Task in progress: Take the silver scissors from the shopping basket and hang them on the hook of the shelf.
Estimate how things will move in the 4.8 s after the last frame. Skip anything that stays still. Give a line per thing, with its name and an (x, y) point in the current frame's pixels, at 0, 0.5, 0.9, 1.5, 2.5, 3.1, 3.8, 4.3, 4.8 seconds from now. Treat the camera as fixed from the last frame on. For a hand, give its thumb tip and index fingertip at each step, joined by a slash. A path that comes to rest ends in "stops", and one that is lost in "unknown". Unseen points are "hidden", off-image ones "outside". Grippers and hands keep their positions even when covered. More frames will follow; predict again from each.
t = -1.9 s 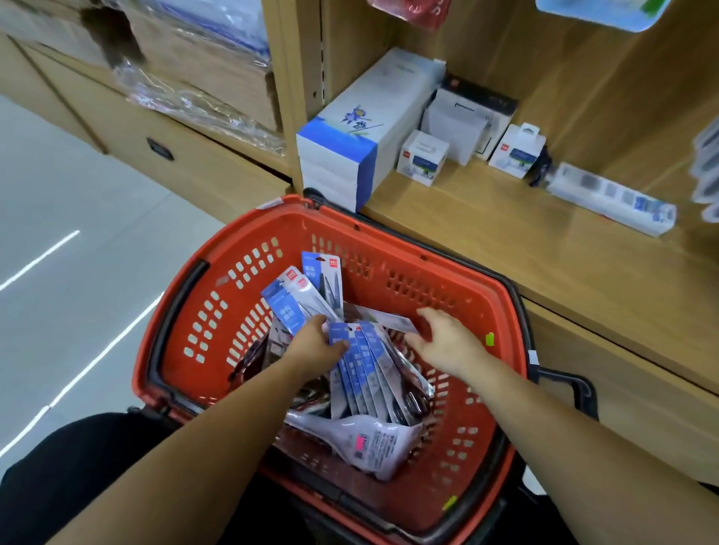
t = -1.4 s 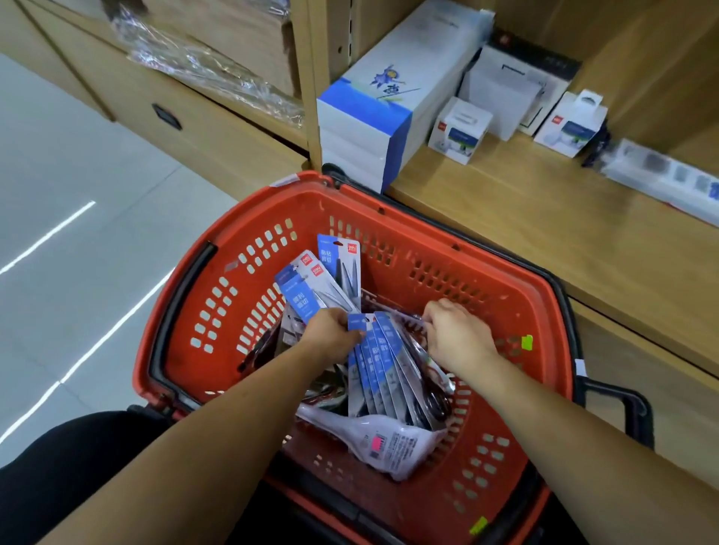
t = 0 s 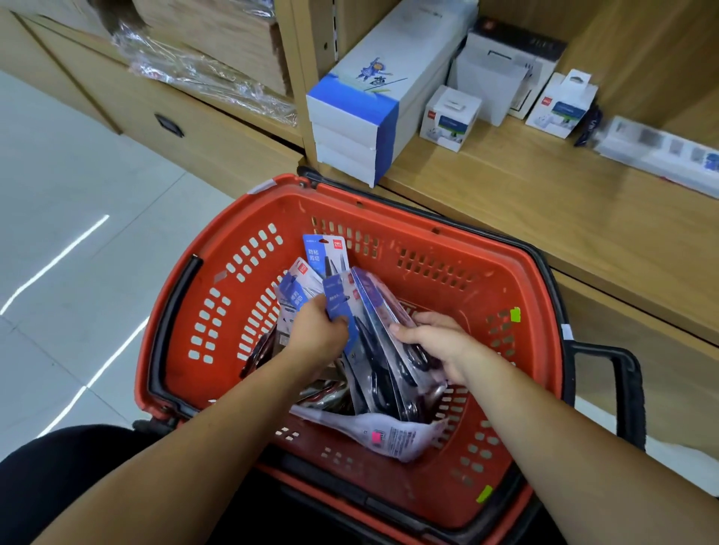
silver scissors in blue-white pack: (357, 343) (349, 343) (368, 309) (478, 174) hidden hidden hidden hidden hidden
silver scissors in blue-white pack: (399, 331) (394, 317) (407, 275) (532, 206) hidden hidden hidden hidden hidden
large silver scissors in blue-white pack: (380, 357) (380, 388) (421, 391) (516, 375) hidden hidden hidden hidden hidden
left hand: (341, 317)/(348, 313) (347, 294)/(355, 293) (363, 259)/(384, 277) (486, 234)/(484, 241) unknown
right hand: (385, 330)/(403, 321) (392, 326)/(398, 311) (415, 282)/(408, 273) (572, 220)/(565, 217) unknown

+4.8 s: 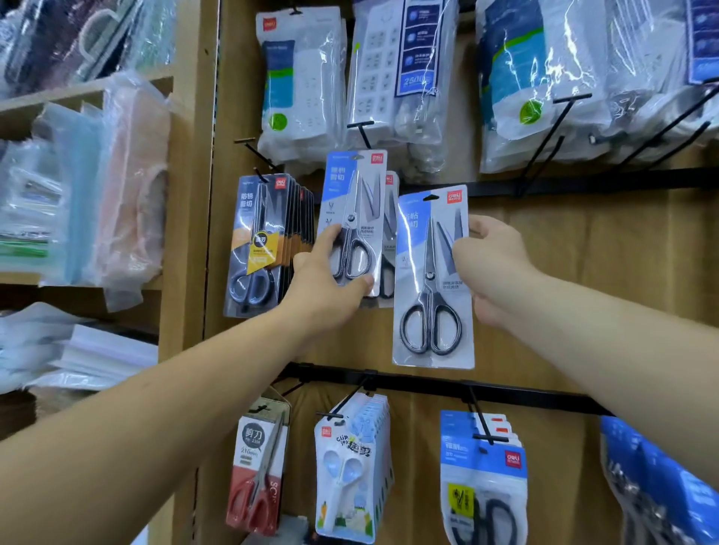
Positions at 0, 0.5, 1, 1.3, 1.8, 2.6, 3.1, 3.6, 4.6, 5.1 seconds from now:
silver scissors in blue-white pack: (353, 222) (365, 239) hidden hidden hidden hidden hidden hidden hidden hidden
large silver scissors in blue-white pack: (434, 278) (431, 265) (366, 226) (358, 234) (366, 248) stops
left hand: (370, 275)/(338, 223) (379, 290)/(352, 247) (400, 291)/(360, 230) (385, 287)/(352, 233) (375, 322)/(348, 276) outside outside outside outside outside
right hand: (457, 257)/(440, 223) (456, 239)/(439, 213) (392, 201)/(377, 195) (389, 228)/(374, 215) (384, 303)/(389, 293) outside outside outside outside outside

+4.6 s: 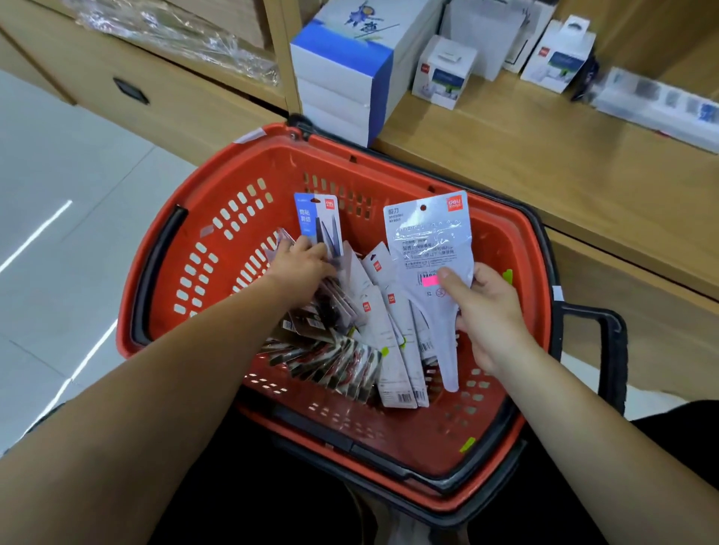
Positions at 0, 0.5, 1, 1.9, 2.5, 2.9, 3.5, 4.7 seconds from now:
silver scissors in blue-white pack: (326, 292) (334, 266) (439, 227) (629, 250) outside outside hidden hidden
silver scissors in blue-white pack: hidden hidden (521, 169) (611, 312) outside outside hidden hidden
red-handled scissors in tapered pack: (434, 275) (465, 261) (654, 174) outside outside outside hidden hidden
left hand: (312, 287)/(334, 273) (336, 262)/(323, 249) (433, 184)/(436, 177) (594, 234)/(596, 115) outside (682, 146)/outside unknown
right hand: (442, 272)/(441, 273) (473, 246)/(470, 244) (655, 151)/(637, 144) (618, 268)/(630, 211) outside outside unknown

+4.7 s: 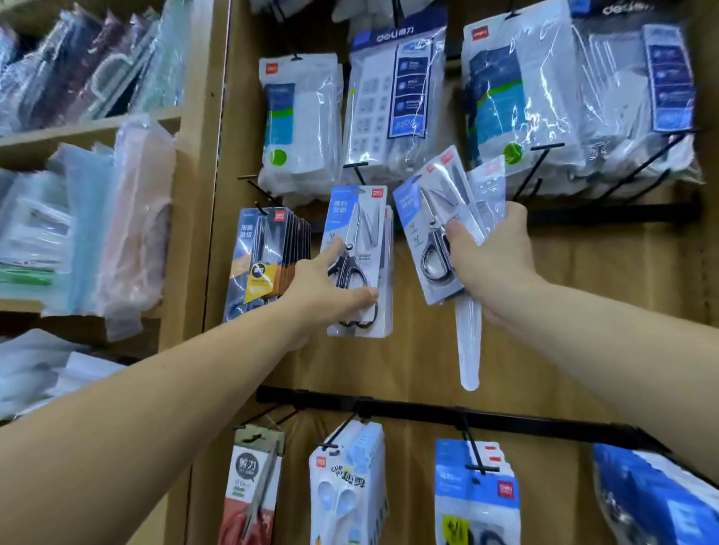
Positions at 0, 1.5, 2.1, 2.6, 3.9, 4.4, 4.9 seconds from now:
silver scissors in blue-white pack: (354, 256) (387, 272) (387, 272) (387, 272) hidden hidden hidden
silver scissors in blue-white pack: (433, 233) (392, 265) (351, 255) (358, 258) hidden hidden hidden
silver scissors in blue-white pack: (458, 208) (428, 242) (417, 255) (433, 260) (361, 264) (357, 292) (357, 292)
red-handled scissors in tapered pack: (474, 264) (436, 317) (448, 312) (462, 310) (424, 305) (426, 351) (432, 528)
left hand: (381, 290)/(343, 237) (413, 313)/(387, 272) (389, 300)/(350, 256) (380, 310)/(346, 258) (389, 310)/(350, 262) (424, 374)/(410, 325) outside/(435, 526)
right hand: (453, 217)/(482, 205) (427, 261)/(438, 255) (427, 272)/(444, 251) (446, 267)/(463, 250) (436, 267)/(432, 262) (433, 321)/(427, 313) (462, 495)/(457, 478)

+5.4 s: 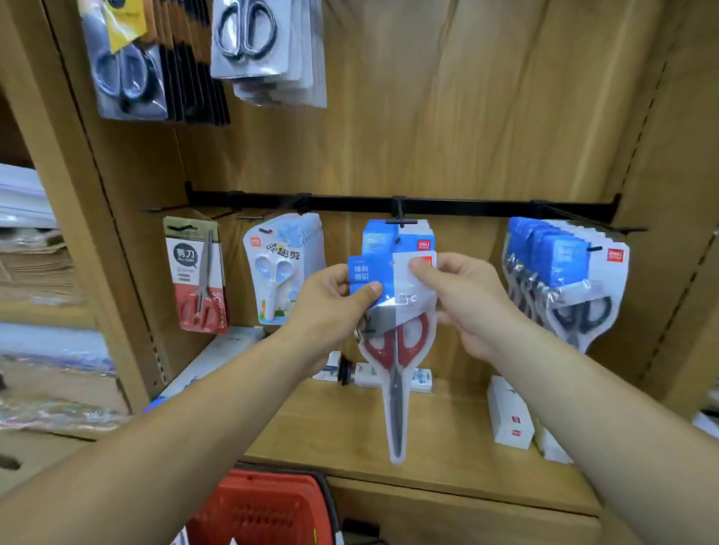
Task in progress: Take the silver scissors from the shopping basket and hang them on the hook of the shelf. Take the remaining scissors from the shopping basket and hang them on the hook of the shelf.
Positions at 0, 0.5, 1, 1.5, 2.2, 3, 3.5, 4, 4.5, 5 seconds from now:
red-handled scissors in tapered pack: (394, 335) (397, 293) stops
left hand: (375, 284)/(380, 275) (378, 246)/(382, 259) (359, 281)/(347, 287) outside outside outside outside outside outside outside
right hand: (412, 263)/(408, 271) (417, 234)/(433, 259) (418, 276)/(436, 273) outside outside outside outside outside outside outside

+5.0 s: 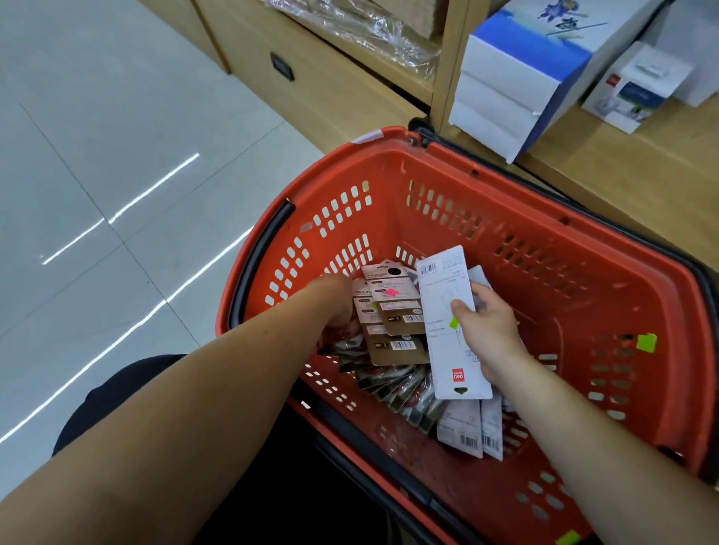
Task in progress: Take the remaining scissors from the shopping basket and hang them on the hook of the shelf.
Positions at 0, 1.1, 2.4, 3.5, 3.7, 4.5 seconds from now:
black scissors in blue-white pack: (454, 324) (553, 371) hidden outside hidden hidden
scissors on red, white and gold card: (340, 334) (497, 319) outside outside outside hidden
left hand: (340, 315)/(339, 304) (508, 256)/(510, 225) outside (718, 26)/outside outside unknown
right hand: (455, 300)/(449, 286) (551, 285)/(539, 267) unknown

